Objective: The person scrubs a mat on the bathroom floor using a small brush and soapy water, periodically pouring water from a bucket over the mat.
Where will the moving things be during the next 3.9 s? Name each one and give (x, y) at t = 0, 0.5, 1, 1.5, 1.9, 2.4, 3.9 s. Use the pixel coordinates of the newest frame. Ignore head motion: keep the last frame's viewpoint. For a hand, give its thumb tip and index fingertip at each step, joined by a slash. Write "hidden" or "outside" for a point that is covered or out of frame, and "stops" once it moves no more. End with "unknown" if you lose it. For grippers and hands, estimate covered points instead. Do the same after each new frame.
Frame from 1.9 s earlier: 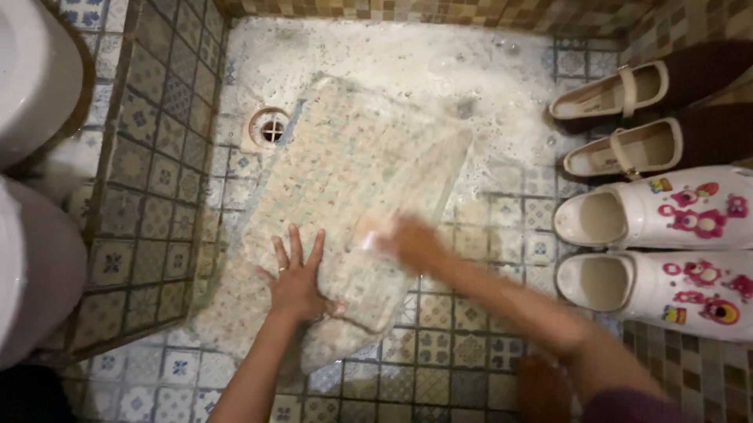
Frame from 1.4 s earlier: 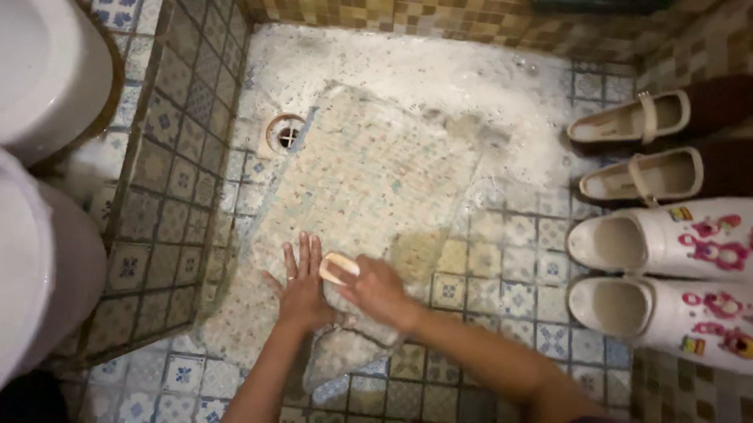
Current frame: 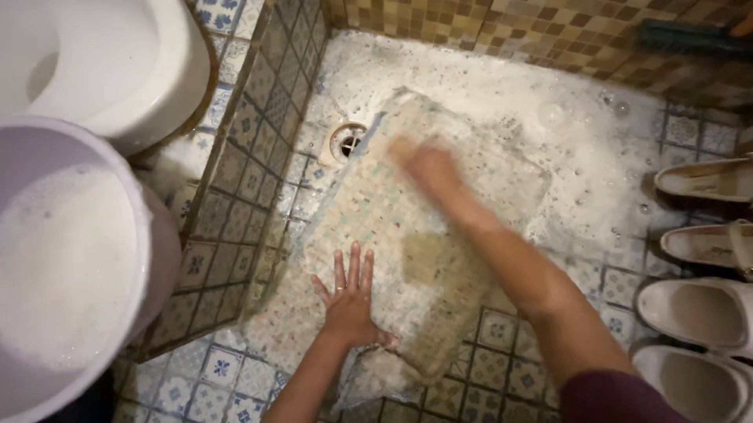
speckled woven mat: (398, 241) (398, 241) (416, 242) (426, 219) (433, 277) (402, 286) (393, 279)
small wooden scrub brush: (411, 156) (447, 242) (468, 212) (489, 248) (468, 369) outside (458, 249)
left hand: (394, 351)/(366, 253) (386, 339)/(400, 235) (406, 417)/(411, 371) (329, 294)/(337, 290) (389, 203)/(380, 208) (343, 186)/(322, 192) (395, 326)/(379, 278)
right hand: (402, 152)/(419, 167) (444, 242)/(450, 216) (460, 226)/(467, 190) (478, 264)/(497, 243) (445, 368)/(454, 354) outside/(370, 410) (453, 261)/(450, 257)

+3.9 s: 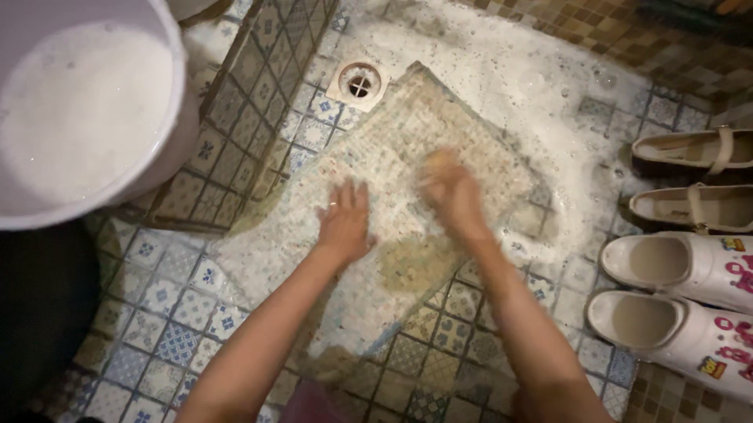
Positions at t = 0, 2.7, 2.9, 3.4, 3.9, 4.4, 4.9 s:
small wooden scrub brush: (441, 168) (414, 57) (407, 62) (434, 61) (509, 109) (428, 206) (363, 300)
left hand: (374, 240)/(363, 196) (370, 252)/(334, 177) stops
right hand: (435, 178)/(433, 176) (408, 59)/(402, 51) (402, 67)/(402, 80) (420, 72)/(425, 53) (498, 109)/(506, 102) (415, 213)/(418, 205) (363, 303)/(372, 296)

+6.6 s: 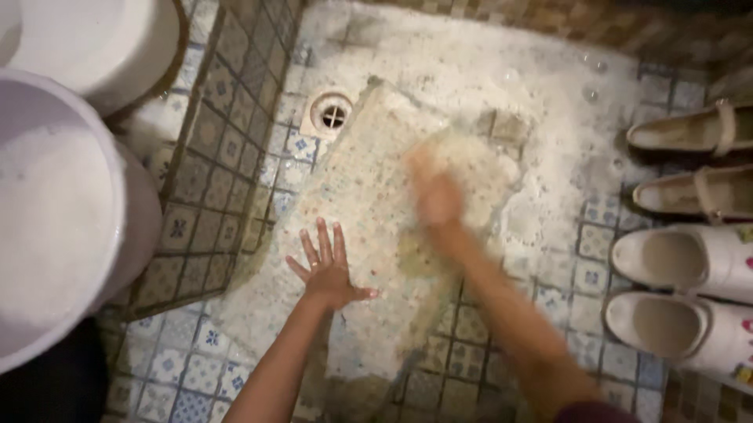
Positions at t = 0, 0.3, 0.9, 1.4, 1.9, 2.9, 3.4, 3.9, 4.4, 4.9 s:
speckled woven mat: (371, 241) (371, 241) (371, 241) (376, 250) (376, 280) (377, 257) (394, 252) (393, 242) stops
small wooden scrub brush: (424, 168) (391, 180) (352, 145) (414, 112) (458, 101) (512, 159) (314, 305) (338, 221) (416, 135) (443, 99)
left hand: (378, 297)/(333, 225) (375, 300)/(332, 230) (375, 300)/(330, 229) (316, 281)/(267, 239) (286, 282)/(276, 265) (391, 383)/(400, 361) (334, 347)/(298, 311) (333, 351)/(299, 266) (329, 345)/(284, 256) (334, 340)/(282, 257)
right hand: (418, 180)/(422, 160) (388, 187)/(398, 182) (343, 149)/(362, 156) (418, 134)/(429, 111) (446, 135)/(444, 126) (503, 182)/(508, 174) (318, 328)/(305, 302) (341, 221)/(363, 208) (396, 147)/(411, 124) (420, 108)/(434, 101)

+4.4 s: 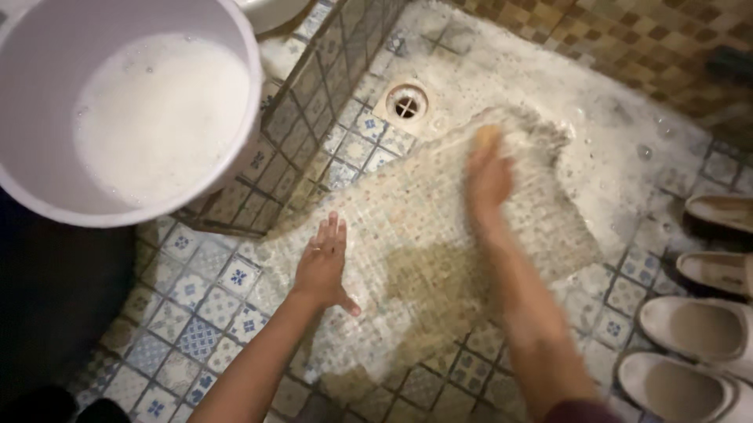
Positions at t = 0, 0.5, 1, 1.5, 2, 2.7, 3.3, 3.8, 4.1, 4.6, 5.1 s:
speckled woven mat: (435, 247) (435, 247) (435, 247) (435, 247) (435, 247) (435, 247) (435, 247) (435, 247) (435, 247) (458, 220) (455, 207)
small wooden scrub brush: (487, 147) (522, 120) (434, 144) (371, 252) (423, 228) (409, 286) (415, 321) (542, 217) (401, 278) (313, 320) (354, 218)
left hand: (355, 316)/(337, 223) (362, 313)/(335, 222) (364, 310)/(336, 220) (365, 311)/(343, 219) (392, 285)/(371, 209) (397, 286)/(419, 218) (394, 293)/(417, 215) (407, 274)/(405, 223) (357, 260)/(371, 229) (285, 295)/(284, 264) (298, 276)/(300, 277)
right hand: (465, 153)/(484, 136) (497, 123)/(511, 120) (436, 149)/(440, 152) (387, 254)/(390, 233) (425, 239)/(445, 225) (415, 294)/(420, 269) (429, 309)/(441, 313) (524, 234)/(539, 217) (409, 285)/(421, 281) (316, 327)/(319, 311) (350, 223)/(368, 217)

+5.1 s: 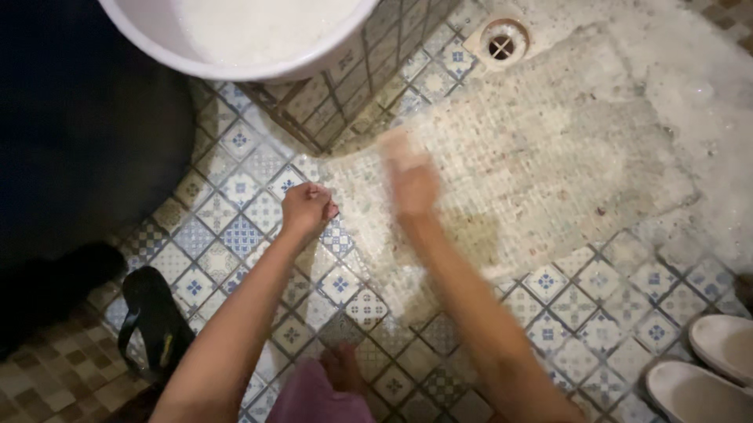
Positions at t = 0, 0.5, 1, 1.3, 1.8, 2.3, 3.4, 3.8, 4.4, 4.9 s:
speckled woven mat: (506, 170) (508, 164) (517, 165) (518, 165) (520, 185) (512, 190) (519, 201) (532, 216) stops
small wooden scrub brush: (399, 155) (501, 97) (479, 105) (358, 190) (522, 169) (546, 185) (443, 252) (421, 248) (515, 183) (630, 131)
left hand: (329, 191)/(331, 193) (314, 199)/(320, 203) (340, 194)/(331, 208) (320, 175)/(330, 193) (347, 191)/(341, 205) (346, 177)/(330, 181) (346, 177)/(340, 179) (414, 191)/(409, 156) (444, 208)/(452, 166) (445, 199)/(450, 154)
right hand: (394, 158)/(412, 159) (492, 94)/(507, 84) (468, 116)/(489, 90) (363, 208)/(365, 176) (490, 180)/(514, 160) (517, 195)/(545, 175) (442, 268)/(453, 269) (408, 259)/(425, 234) (520, 200)/(539, 171) (602, 137)/(633, 128)

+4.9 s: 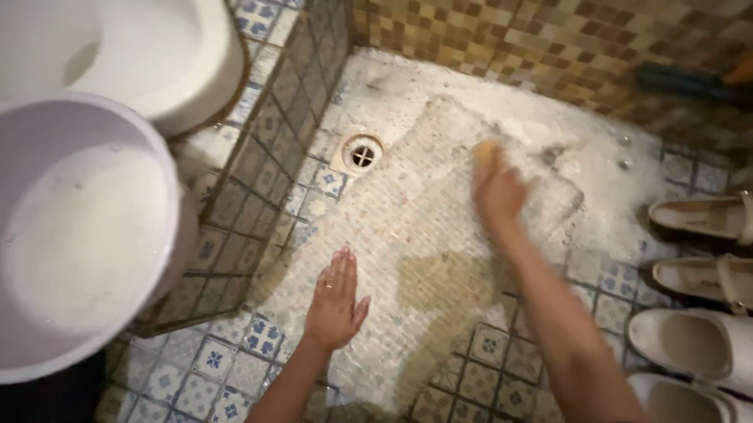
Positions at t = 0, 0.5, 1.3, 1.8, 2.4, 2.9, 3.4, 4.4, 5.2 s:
small wooden scrub brush: (488, 161) (495, 103) (446, 195) (412, 176) (365, 237) (402, 232) (386, 216) (455, 172) (489, 160)
lavender plastic basin: (73, 235) (73, 235) (73, 235) (69, 228) (137, 214) (268, 156) (311, 187) outside outside
left hand: (368, 299)/(350, 258) (366, 293)/(347, 251) (391, 328)/(372, 279) (187, 245)/(199, 212) (202, 295)/(138, 262) (279, 241)/(167, 205) (261, 239)/(147, 202) (8, 324)/(27, 287) (268, 348)/(251, 322)
right hand: (471, 175)/(489, 157) (469, 106)/(483, 100) (440, 217)/(450, 176) (429, 201)/(428, 180) (370, 251)/(363, 243) (392, 220)/(392, 220) (381, 217)/(384, 215) (446, 180)/(466, 162) (476, 185)/(492, 157)

